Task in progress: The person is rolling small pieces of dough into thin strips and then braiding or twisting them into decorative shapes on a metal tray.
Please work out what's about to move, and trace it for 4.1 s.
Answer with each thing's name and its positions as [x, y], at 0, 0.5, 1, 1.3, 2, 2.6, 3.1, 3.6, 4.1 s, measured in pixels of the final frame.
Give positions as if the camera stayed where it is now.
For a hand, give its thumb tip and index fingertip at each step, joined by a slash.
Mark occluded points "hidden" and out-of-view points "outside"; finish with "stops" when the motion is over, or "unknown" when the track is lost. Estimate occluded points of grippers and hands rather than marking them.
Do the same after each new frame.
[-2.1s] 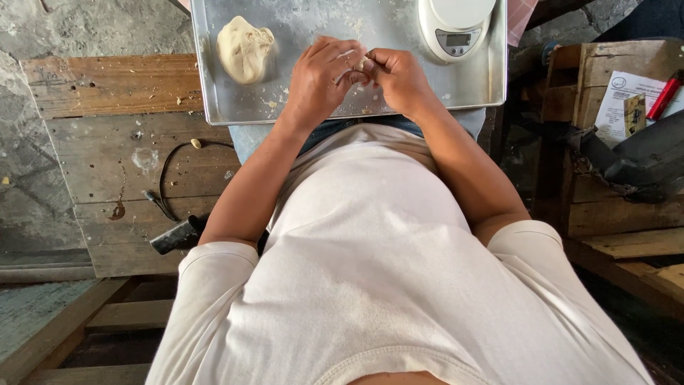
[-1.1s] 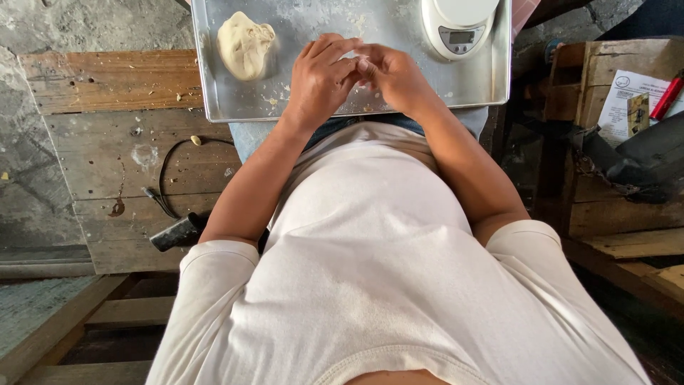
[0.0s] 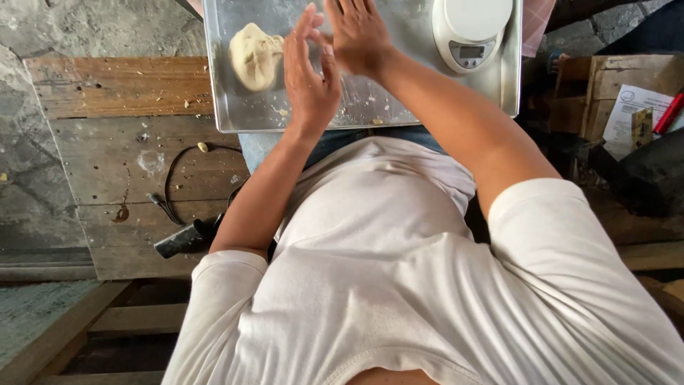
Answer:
left hand: [321, 43]/[308, 9] [324, 44]/[308, 10] [326, 45]/[313, 11] [329, 44]/[316, 9] [329, 44]/[318, 10] [330, 47]/[319, 10] [324, 41]/[308, 8] [335, 55]/[326, 17] [353, 49]/[344, 12]
right hand: [323, 37]/outside [336, 77]/[328, 32] unknown

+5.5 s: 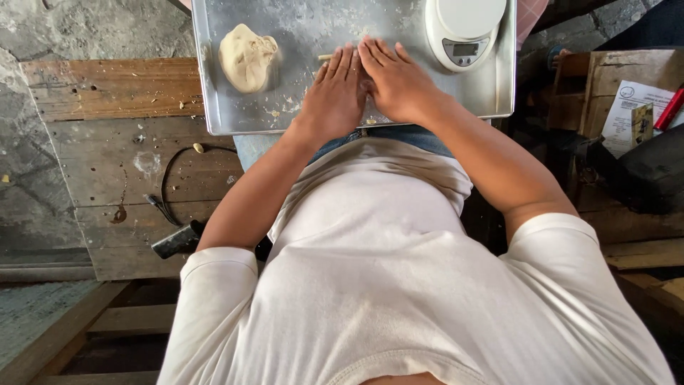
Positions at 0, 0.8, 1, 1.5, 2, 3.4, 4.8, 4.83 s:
left hand: [362, 84]/[354, 49] [356, 93]/[346, 56] [355, 91]/[347, 51] [354, 75]/[343, 38] [349, 71]/[338, 34] [357, 89]/[347, 55] [363, 84]/[358, 53] [362, 85]/[358, 53]
right hand: [370, 81]/[363, 41] [372, 84]/[373, 51] [363, 84]/[359, 47] [357, 71]/[360, 34] [362, 68]/[366, 31] [366, 84]/[373, 49] stops

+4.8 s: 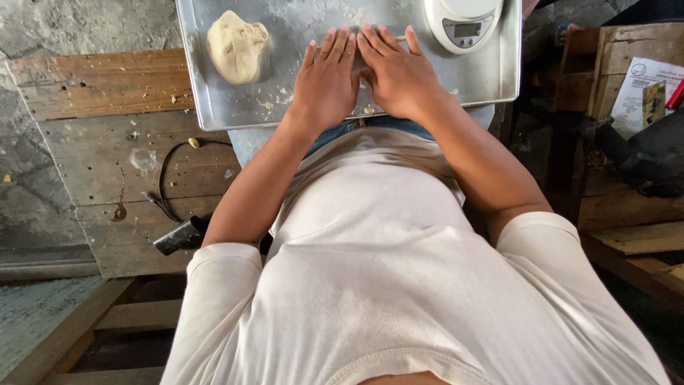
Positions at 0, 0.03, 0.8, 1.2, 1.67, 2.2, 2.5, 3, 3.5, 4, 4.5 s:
small dough piece shaped into a twisted strip: [357, 42] [357, 43] [361, 46] [363, 52] [365, 48] [363, 62] [364, 61] [367, 64] [369, 79] [362, 79] [367, 76]
left hand: [358, 72]/[352, 38] [358, 73]/[352, 39] [363, 80]/[350, 45] [355, 88]/[340, 52] [343, 83]/[334, 43] [308, 69]/[308, 76] [343, 82]/[343, 78] [356, 80]/[368, 52] [355, 63]/[361, 63] [345, 84]/[343, 82] [344, 76]/[346, 75]
right hand: [362, 70]/[359, 38] [362, 71]/[359, 40] [370, 78]/[373, 40] [382, 79]/[389, 40] [389, 76]/[396, 37] [413, 54]/[413, 55] [384, 76]/[387, 75] [363, 85]/[374, 86] [394, 85]/[381, 87] [387, 79]/[381, 79] [384, 62]/[405, 81]

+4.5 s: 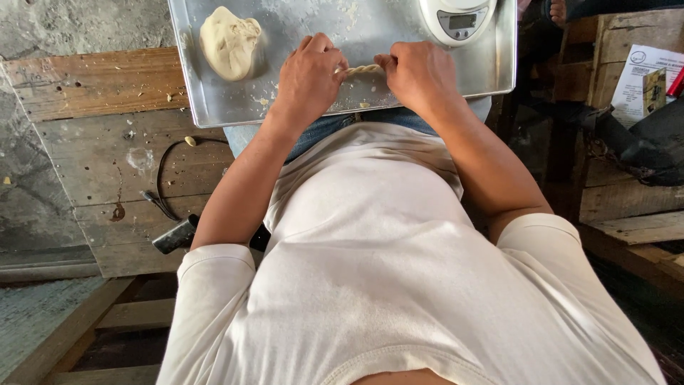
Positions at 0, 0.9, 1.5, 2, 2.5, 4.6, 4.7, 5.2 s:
large dough lump: [230, 43] [230, 43] [230, 43] [230, 43] [230, 43] [230, 43] [230, 43] [219, 74]
left hand: [339, 70]/[341, 69] [337, 78]/[337, 78] [327, 77]/[335, 83] [336, 85]/[335, 90] [329, 85]/[337, 88] unknown
right hand: [379, 54]/[401, 74] [379, 62]/[374, 63] [375, 67]/[381, 70] [378, 85]/[373, 79] [380, 70]/[372, 67] [347, 11]/[355, 21] [351, 54]/[355, 65] [334, 108]/[341, 109]

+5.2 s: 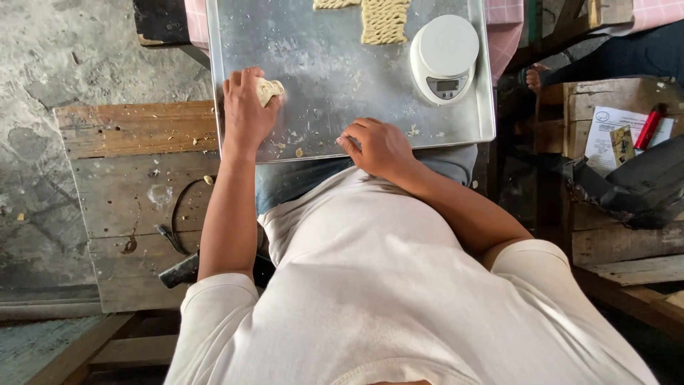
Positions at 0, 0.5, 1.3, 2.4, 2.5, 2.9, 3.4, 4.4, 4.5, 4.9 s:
large dough lump: [262, 94] [269, 93] [298, 120] [292, 99] [296, 104] [298, 94] [265, 90] [291, 81] stops
left hand: [276, 100]/[262, 76] [280, 98]/[266, 81] [309, 124]/[307, 112] [306, 97]/[300, 68] [307, 98]/[311, 88] [309, 75]/[292, 96] [259, 90]/[255, 59] [318, 85]/[294, 62] [313, 94]/[293, 55] [291, 84]/[287, 81]
right hand: [342, 141]/[347, 142] [343, 140]/[348, 143] [343, 140]/[350, 144] [343, 140]/[354, 145] [343, 140]/[351, 144] [343, 140]/[352, 144] [342, 139]/[348, 144] [342, 139]/[349, 142] [341, 140]/[346, 140] [304, 92]/[296, 73]

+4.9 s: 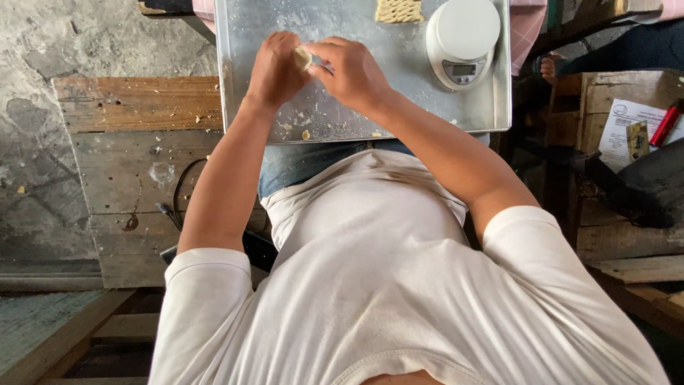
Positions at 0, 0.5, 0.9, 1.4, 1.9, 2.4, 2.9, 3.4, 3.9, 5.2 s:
large dough lump: [297, 61] [296, 59] [292, 64] [265, 76] [258, 78] [258, 78] [258, 78] [258, 78] [258, 78] [265, 71]
small dough nugget: hidden hidden [355, 79] [369, 99] [371, 82] [369, 84] [369, 86] [368, 86] [366, 92] [468, 43]
left hand: [300, 61]/[296, 58] [299, 56]/[294, 59] [306, 58]/[290, 51] [255, 49]/[259, 64] [333, 74]/[329, 50] [367, 90]/[365, 83] [367, 91]/[368, 82] [366, 93]/[365, 78] [363, 94]/[364, 93] [259, 65]/[257, 47]
right hand: [314, 70]/[307, 48] [320, 61]/[321, 61] [356, 70]/[353, 71] [367, 101]/[363, 91] [371, 93]/[366, 73] [371, 79]/[369, 77] [373, 81]/[366, 82] [370, 89]/[370, 80] [368, 92]/[372, 91] unknown

